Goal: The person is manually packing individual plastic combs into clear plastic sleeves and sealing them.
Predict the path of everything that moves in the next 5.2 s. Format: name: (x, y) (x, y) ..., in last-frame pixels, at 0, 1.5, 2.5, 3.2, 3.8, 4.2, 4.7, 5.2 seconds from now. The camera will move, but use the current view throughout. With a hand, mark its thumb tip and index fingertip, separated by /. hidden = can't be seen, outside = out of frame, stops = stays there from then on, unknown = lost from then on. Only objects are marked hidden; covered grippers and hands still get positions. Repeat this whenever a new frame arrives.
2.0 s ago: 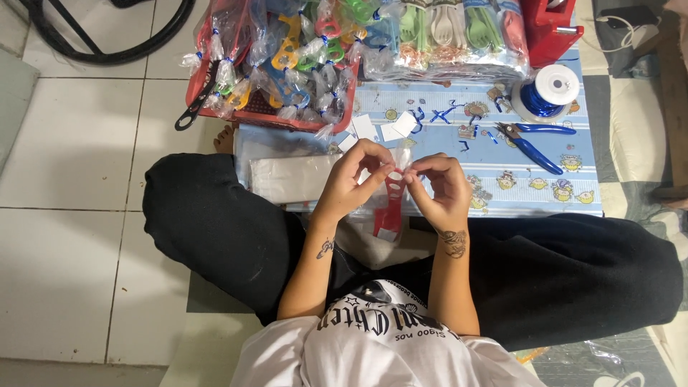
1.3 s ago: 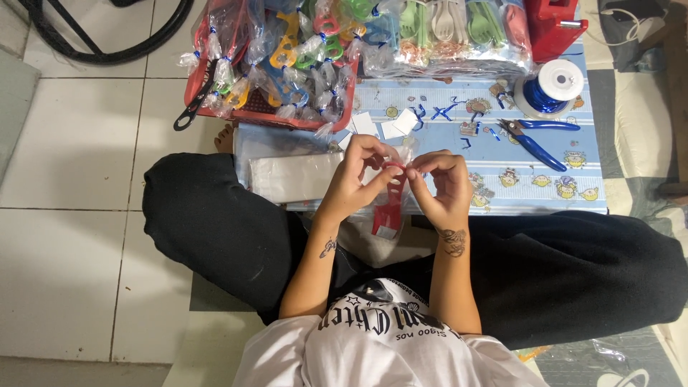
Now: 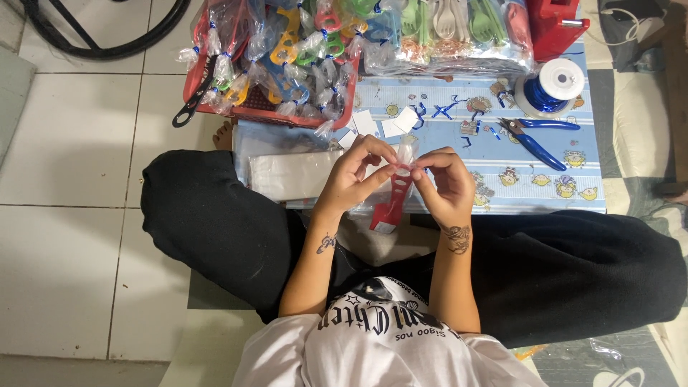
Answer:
red comb in clear plastic sleeve: (391, 200) (391, 216) (390, 205) (391, 207) (385, 209) (379, 214) (371, 219) (373, 219)
left hand: (397, 169)/(396, 160) (405, 175)/(397, 179) (402, 177)/(396, 180) (404, 175)/(397, 174) (399, 176)/(396, 178) (394, 167)/(389, 172) (393, 170)/(389, 178) (400, 174)/(396, 182)
right hand: (417, 170)/(421, 164) (413, 170)/(415, 173) (407, 179)/(408, 178) (410, 169)/(412, 173) (410, 176)/(412, 176) (403, 168)/(407, 170) (403, 172)/(406, 174) (408, 177)/(410, 155)

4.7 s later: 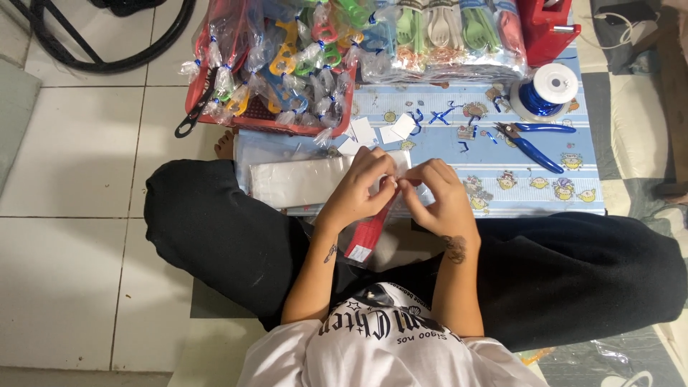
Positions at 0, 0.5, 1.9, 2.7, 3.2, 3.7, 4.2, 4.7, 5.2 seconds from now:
blue twist tie: (441, 117) (441, 117) (441, 117) (441, 117) (446, 127) (457, 109) (432, 135) (453, 122) (452, 119)
left hand: (392, 177)/(387, 186) (398, 182)/(395, 190) (392, 186)/(388, 191) (392, 186)/(389, 190) (394, 187)/(391, 191) (392, 187)/(390, 191) (380, 175)/(376, 176) stops
right hand: (401, 180)/(404, 181) (406, 184)/(408, 163) (420, 127)/(414, 114) (477, 114)/(473, 104) (455, 125)/(455, 117) (466, 110)/(465, 108) (441, 130)/(436, 124) (473, 129)/(471, 113) (471, 119)/(467, 109)

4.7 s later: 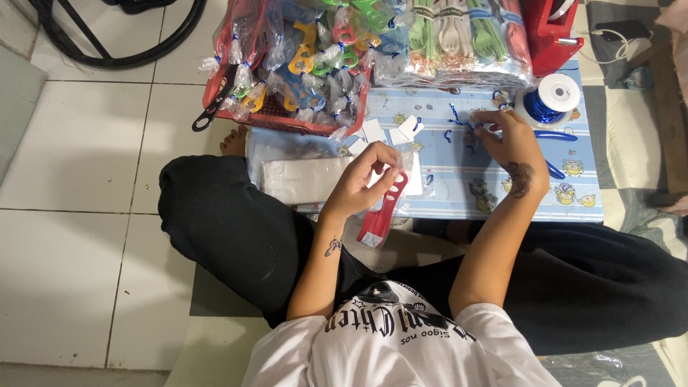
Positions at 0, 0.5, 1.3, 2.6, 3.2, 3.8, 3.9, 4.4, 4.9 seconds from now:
blue twist tie: (454, 113) (454, 113) (454, 113) (455, 110) (510, 96) (419, 177) (429, 165) (416, 175) (421, 183)
left hand: (397, 171)/(395, 172) (398, 172)/(396, 172) (397, 173)/(395, 174) (402, 173)/(400, 174) (401, 172)/(398, 173) (397, 173)/(394, 170) (400, 175)/(397, 173) (405, 172)/(404, 173) (407, 180)/(409, 181)
right hand: (480, 132)/(479, 116) (479, 121)/(476, 111) (474, 139)/(474, 130) (465, 121)/(465, 109) (516, 98)/(519, 88) (426, 178)/(430, 175) (435, 170)/(444, 169) (423, 180)/(429, 173) (427, 195)/(435, 178)

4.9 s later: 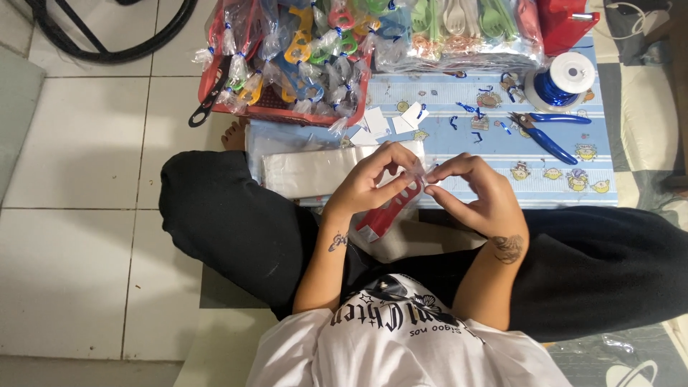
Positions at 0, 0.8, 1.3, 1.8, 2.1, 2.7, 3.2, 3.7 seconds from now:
red comb in clear plastic sleeve: (388, 209) (380, 207) (381, 208) (381, 208) (384, 206) (382, 215) (404, 182) (412, 181)
left hand: (410, 177)/(412, 177) (415, 180)/(413, 175) (418, 184)/(416, 152) (416, 180)/(413, 148) (416, 175)/(416, 148) (418, 180)/(417, 145) (418, 179)/(422, 168) (421, 185)/(421, 178)
right hand: (431, 191)/(439, 174) (429, 182)/(425, 175) (431, 180)/(430, 182) (430, 174)/(433, 172) (428, 171)/(432, 172) (431, 168)/(432, 170) (429, 175)/(431, 173) (435, 177)/(434, 173)

